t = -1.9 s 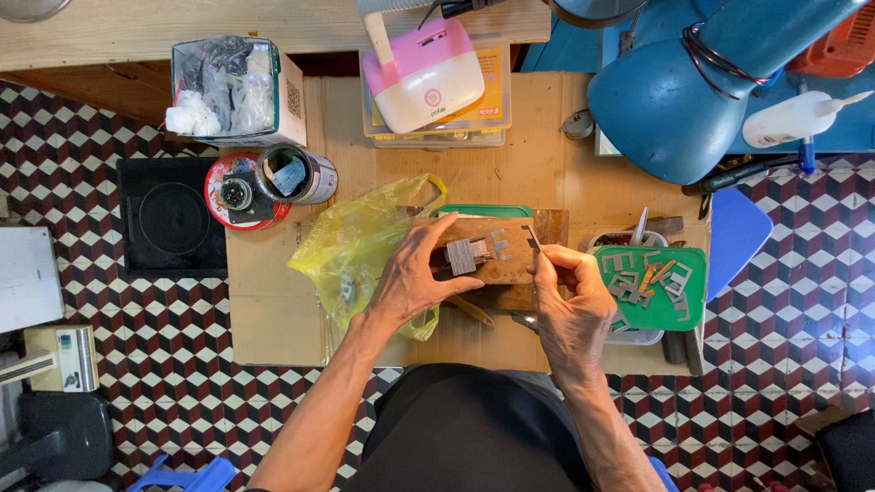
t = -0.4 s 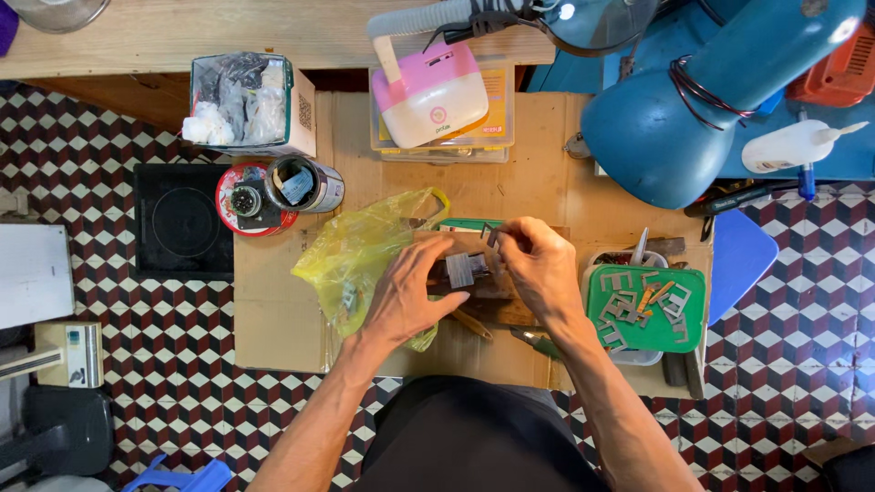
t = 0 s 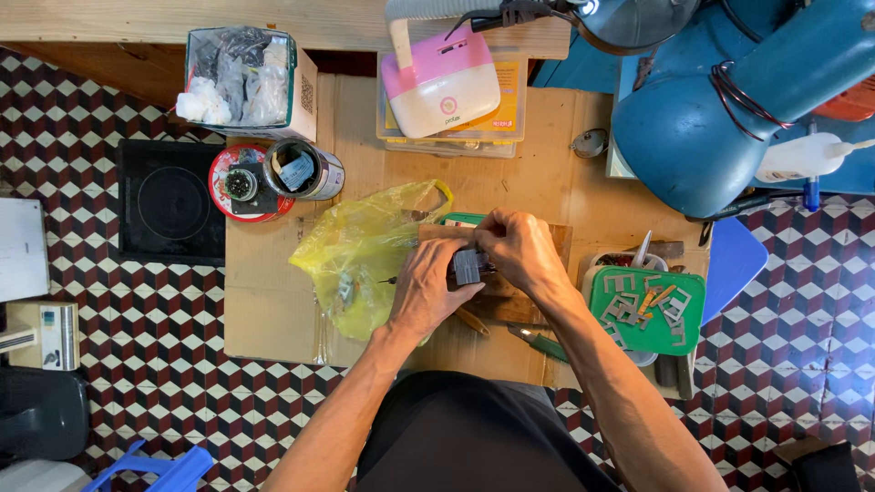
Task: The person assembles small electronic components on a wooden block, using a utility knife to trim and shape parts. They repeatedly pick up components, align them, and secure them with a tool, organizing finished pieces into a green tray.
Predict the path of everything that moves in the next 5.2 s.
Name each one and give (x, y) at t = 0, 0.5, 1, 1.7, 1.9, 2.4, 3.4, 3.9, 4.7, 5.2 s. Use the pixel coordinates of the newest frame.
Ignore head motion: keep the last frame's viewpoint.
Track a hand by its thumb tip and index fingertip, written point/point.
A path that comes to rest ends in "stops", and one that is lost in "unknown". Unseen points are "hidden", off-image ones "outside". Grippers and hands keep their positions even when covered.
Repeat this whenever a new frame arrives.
thin E-shaped metal lamination: hidden hidden hidden (477, 241) hidden hidden hidden (500, 253) (502, 266) hidden
left hand: (477, 287)/(461, 245) (477, 280)/(461, 247) (477, 283)/(463, 248) (474, 286)/(462, 248) (474, 285)/(461, 248) (476, 283)/(464, 246) (476, 283)/(466, 239) (473, 283)/(472, 239) (479, 275)/(463, 230) (472, 254)/(479, 253)
right hand: (480, 233)/(482, 233) (473, 238)/(479, 241) (478, 235)/(480, 240) (482, 227)/(485, 234) (478, 237)/(482, 239) (475, 234)/(477, 235) (483, 238)/(484, 227) (508, 266)/(506, 258) (512, 282)/(505, 271) (489, 290)/(504, 260)

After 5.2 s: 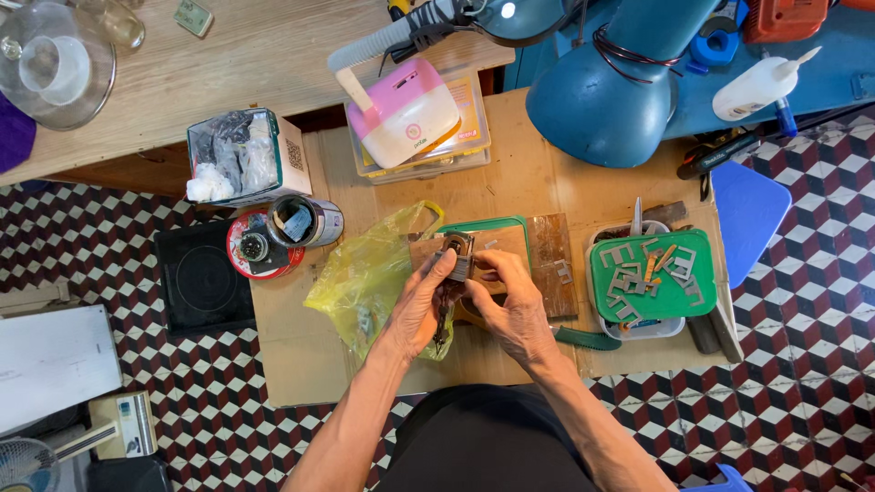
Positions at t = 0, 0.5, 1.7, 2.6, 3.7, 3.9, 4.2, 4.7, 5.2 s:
small transformer with laminated core and wires: (457, 258) (463, 259) (474, 260) (462, 263) (454, 264) (454, 262) (457, 262) (457, 260) (453, 267)
left hand: (448, 256)/(459, 255) (457, 259)/(470, 250) (465, 271)/(461, 248) (465, 284)/(443, 243) (478, 278)/(457, 247) (482, 277)/(460, 246) (483, 279)/(463, 246) (484, 278)/(464, 244) (479, 306)/(436, 246)
right hand: (471, 287)/(479, 255) (472, 292)/(484, 257) (487, 298)/(495, 269) (470, 291)/(469, 271) (651, 321)/(657, 315) (638, 309)/(660, 313) (635, 309)/(644, 311) (678, 303)/(682, 292) (552, 287)/(576, 274)

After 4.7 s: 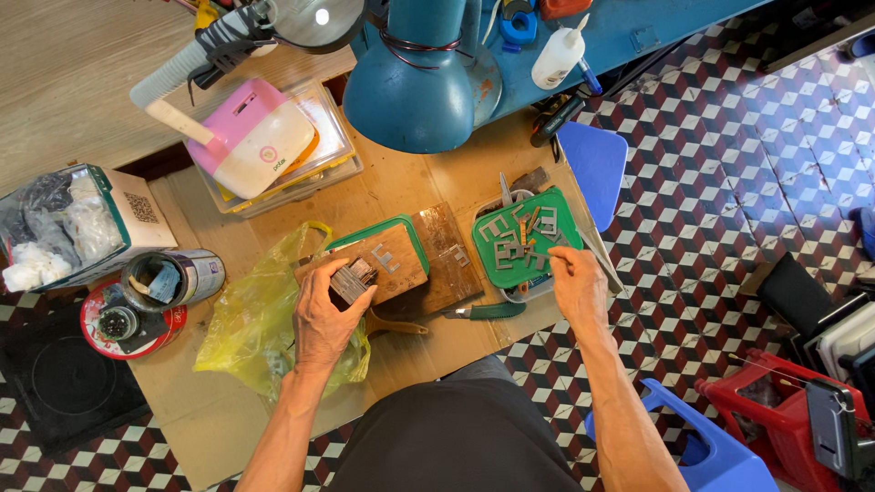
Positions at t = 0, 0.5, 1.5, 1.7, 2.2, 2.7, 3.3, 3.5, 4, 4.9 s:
thin E-shaped metal lamination: (458, 256) (458, 256) (447, 286) (438, 277) (430, 287) (407, 293) (407, 284) (410, 283) (423, 243) (424, 218)
left hand: (373, 290)/(343, 263) (368, 320)/(305, 274) (448, 316)/(439, 288) (430, 312)/(424, 285) (413, 316)/(405, 300) (372, 335)/(345, 316) (384, 317)/(372, 293) (385, 316)/(373, 291) (398, 280)/(392, 251) (395, 253)/(390, 221)
right hand: (553, 258)/(554, 247) (451, 278)/(469, 258) (448, 314)/(455, 312) (438, 315)/(441, 306) (419, 319)/(417, 308) (390, 318)/(391, 305) (388, 315)/(383, 309) (388, 313)/(383, 306) (403, 277)/(404, 265) (404, 247)/(408, 234)

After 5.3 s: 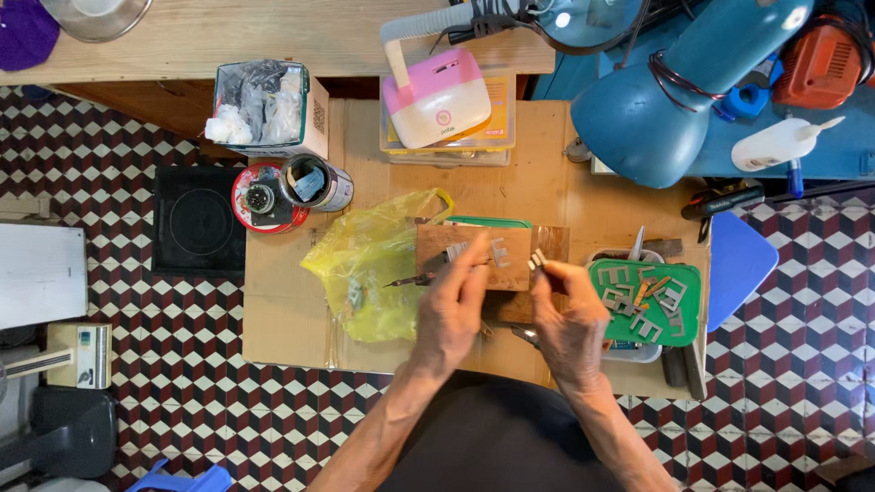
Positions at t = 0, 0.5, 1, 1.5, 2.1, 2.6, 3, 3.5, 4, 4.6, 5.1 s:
thin E-shaped metal lamination: (537, 260) (479, 282) (477, 280) (474, 282) (473, 270) (468, 255) (470, 255) hidden hidden hidden hidden
left hand: (483, 268)/(481, 228) (464, 297)/(458, 240) (459, 292)/(462, 246) (457, 290)/(461, 247) (462, 283)/(456, 242) (461, 276)/(467, 252) (464, 281)/(469, 256) (465, 283)/(454, 243) (459, 288)/(451, 239) (453, 288)/(456, 235) (452, 324)/(402, 264)
right hand: (538, 273)/(546, 263) (485, 294)/(490, 286) (481, 294)/(485, 284) (480, 295)/(483, 284) (481, 283)/(480, 270) (475, 271)/(475, 259) (482, 278)/(477, 259) (473, 288)/(480, 264) (477, 289)/(475, 261) (488, 310)/(500, 274) (670, 306)/(689, 313)

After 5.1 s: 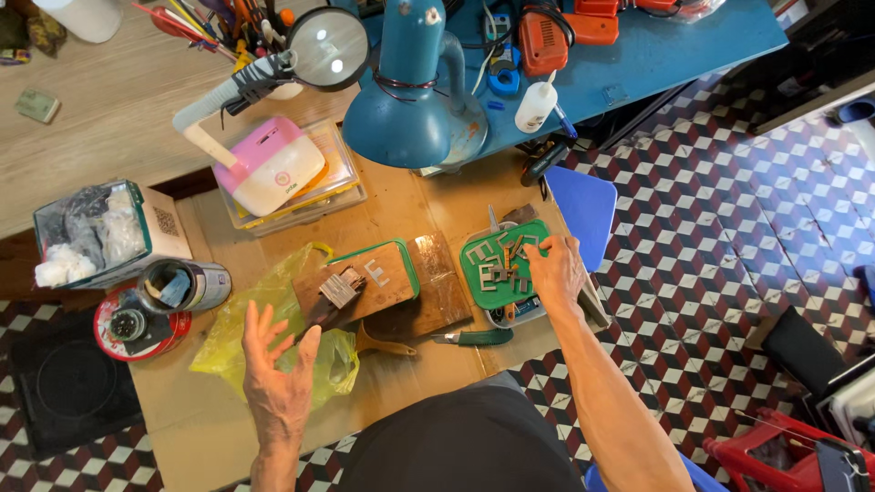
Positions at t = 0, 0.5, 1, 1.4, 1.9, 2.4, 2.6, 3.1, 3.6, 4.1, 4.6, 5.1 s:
thin E-shaped metal lamination: hidden (488, 274) (463, 281) (431, 302) (445, 304) (457, 306) (453, 307) (446, 305) (431, 276) (411, 209) (398, 193) (394, 198)
thin E-shaped metal lamination: hidden hidden hidden hidden hidden hidden hidden hidden (463, 281) (416, 215) (401, 196) (397, 200)
left hand: (320, 332)/(253, 298) (462, 324)/(451, 306) (466, 302)/(453, 286) (437, 308)/(429, 296) (450, 325)/(442, 309) (454, 312)/(460, 311) (448, 310)/(457, 311) (443, 310)/(449, 307) (430, 286)/(432, 279) (405, 228)/(414, 215) (390, 198)/(399, 196) (377, 190)/(389, 190)
right hand: (528, 248)/(545, 248) (495, 282)/(494, 275) (508, 307)/(503, 292) (521, 301)/(529, 275) (523, 289)/(526, 281) (525, 279)/(527, 276) (529, 277)/(532, 271) (478, 290)/(495, 289) (465, 295)/(466, 288) (422, 226)/(423, 217) (406, 208)/(404, 197) (409, 210)/(404, 199)

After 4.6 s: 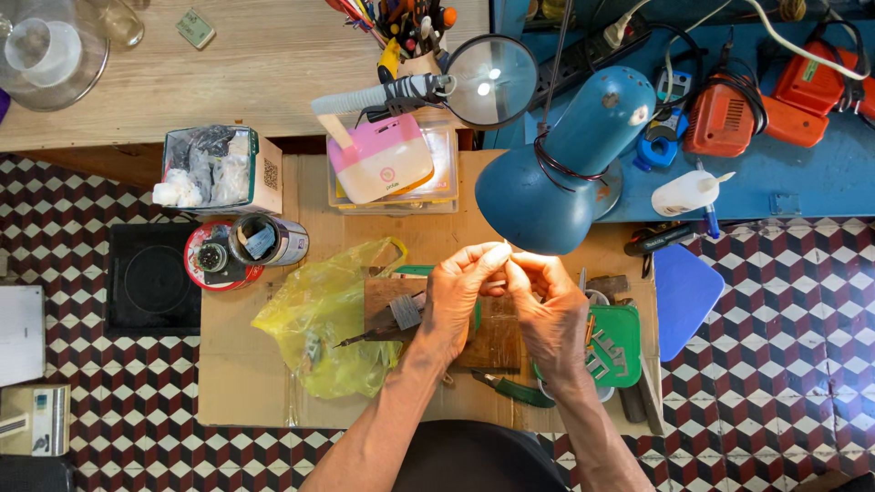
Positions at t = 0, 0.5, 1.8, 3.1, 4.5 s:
thin E-shaped metal lamination: (507, 250) (501, 251) (508, 255) (510, 257) (447, 337)
thin E-shaped metal lamination: (509, 254) (502, 255) (508, 259) (511, 261) (486, 321)
left hand: (497, 252)/(506, 249) (487, 240)/(498, 241) (496, 242)/(503, 250) (496, 244)/(507, 248) (438, 346)/(451, 337)
right hand: (511, 271)/(511, 257) (511, 270)/(510, 254) (515, 270)/(514, 256) (516, 273)/(519, 255) (496, 331)/(493, 313)

